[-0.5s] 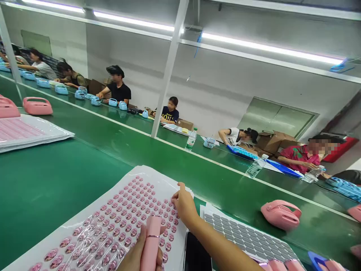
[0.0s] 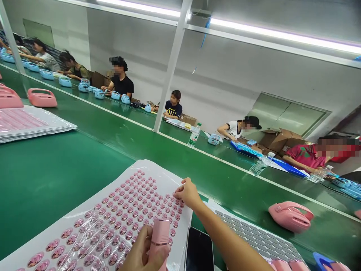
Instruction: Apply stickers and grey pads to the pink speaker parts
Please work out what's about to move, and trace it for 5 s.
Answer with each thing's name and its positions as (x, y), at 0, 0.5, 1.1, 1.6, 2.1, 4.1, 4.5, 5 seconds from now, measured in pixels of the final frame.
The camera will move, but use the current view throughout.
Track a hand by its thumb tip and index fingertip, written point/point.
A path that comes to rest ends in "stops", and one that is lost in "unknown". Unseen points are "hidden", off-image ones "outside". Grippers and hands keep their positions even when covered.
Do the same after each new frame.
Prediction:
pink toy microphone: hidden hidden (161, 250) (160, 252) (162, 254) outside stops
pink toy microphone: hidden hidden hidden hidden hidden hidden (146, 237) (152, 240)
round pink sticker: (177, 196) (178, 208) (169, 236) (168, 238) (168, 238) hidden hidden hidden
right hand: (176, 196)/(179, 184) (178, 201)/(188, 188) (173, 230)/(182, 213) (175, 232)/(182, 219) (175, 233)/(180, 224) (173, 193)/(173, 184) (172, 198)/(170, 190) (170, 197)/(173, 188)

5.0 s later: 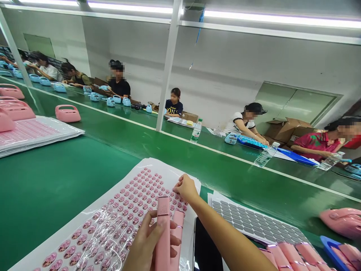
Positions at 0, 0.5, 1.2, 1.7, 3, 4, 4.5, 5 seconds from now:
pink toy microphone: (163, 232) (164, 230) (162, 231) (162, 231) (162, 230) (149, 233) (159, 227) (164, 214)
round pink sticker: (174, 190) (176, 187) (169, 209) (167, 211) (166, 211) hidden hidden hidden
left hand: (166, 215)/(165, 217) (171, 220)/(163, 210) (165, 218)/(163, 206) (166, 218)/(163, 205) (167, 217)/(162, 206) (153, 215)/(163, 213) (164, 220)/(154, 201) (162, 217)/(170, 213)
right hand: (176, 191)/(178, 182) (177, 185)/(183, 177) (174, 203)/(183, 198) (173, 207)/(177, 201) (173, 208)/(175, 202) unknown

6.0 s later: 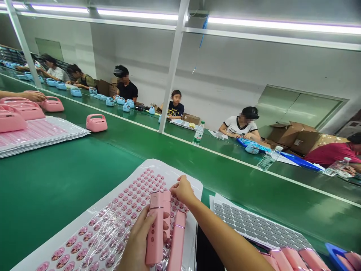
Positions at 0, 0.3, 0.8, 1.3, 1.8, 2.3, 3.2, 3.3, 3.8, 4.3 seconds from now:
pink toy microphone: (155, 228) (161, 229) (164, 230) (163, 230) (164, 230) (156, 218) (157, 208) stops
pink toy microphone: (255, 265) (255, 265) (255, 265) (255, 265) (255, 265) outside (156, 227) (151, 219) (146, 217) (145, 217)
round pink sticker: (171, 191) (178, 183) (171, 207) (169, 209) (168, 209) hidden hidden hidden hidden hidden
left hand: (158, 208)/(157, 203) (166, 212)/(160, 203) (172, 217)/(164, 205) (172, 218)/(164, 205) (172, 217)/(166, 205) (159, 216)/(151, 199) (157, 209)/(158, 206) (157, 216)/(152, 207) (156, 214)/(155, 207) (155, 203)/(160, 200)
right hand: (172, 192)/(176, 181) (179, 181)/(188, 175) (176, 202)/(186, 196) (176, 205)/(182, 200) (175, 204)/(177, 199) outside (168, 195)/(155, 183) (168, 179)/(165, 168) (162, 175)/(163, 171) (163, 170)/(164, 170)

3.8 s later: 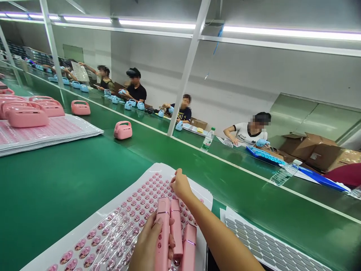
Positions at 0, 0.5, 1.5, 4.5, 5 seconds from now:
pink toy microphone: (162, 233) (163, 234) (181, 243) (160, 220) (160, 220)
round pink sticker: hidden (170, 183) (185, 216) hidden hidden
left hand: (166, 226)/(165, 217) (166, 214)/(170, 209) (185, 247)/(176, 209) unknown
right hand: (170, 180)/(171, 177) (171, 176)/(172, 175) (189, 212)/(198, 201) (203, 203)/(205, 191) (201, 196)/(211, 190)

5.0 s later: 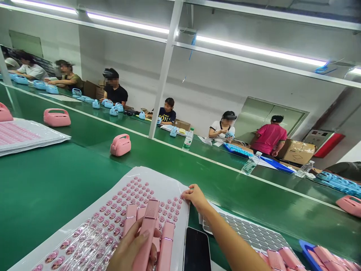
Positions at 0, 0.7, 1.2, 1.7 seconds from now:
round pink sticker: (182, 199) (165, 213) (161, 217) (159, 219)
right hand: (180, 193)/(190, 187) (168, 208)/(179, 196) (166, 213)/(175, 204) (167, 215)/(173, 206)

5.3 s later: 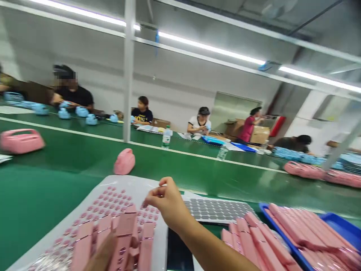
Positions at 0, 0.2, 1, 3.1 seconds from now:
pink toy microphone: hidden (126, 250) (128, 257) (51, 266)
round pink sticker: (144, 204) (131, 218) (127, 231) hidden
right hand: (146, 199)/(160, 184) (136, 212)/(148, 199) (136, 224)/(141, 212) (162, 201)/(163, 188)

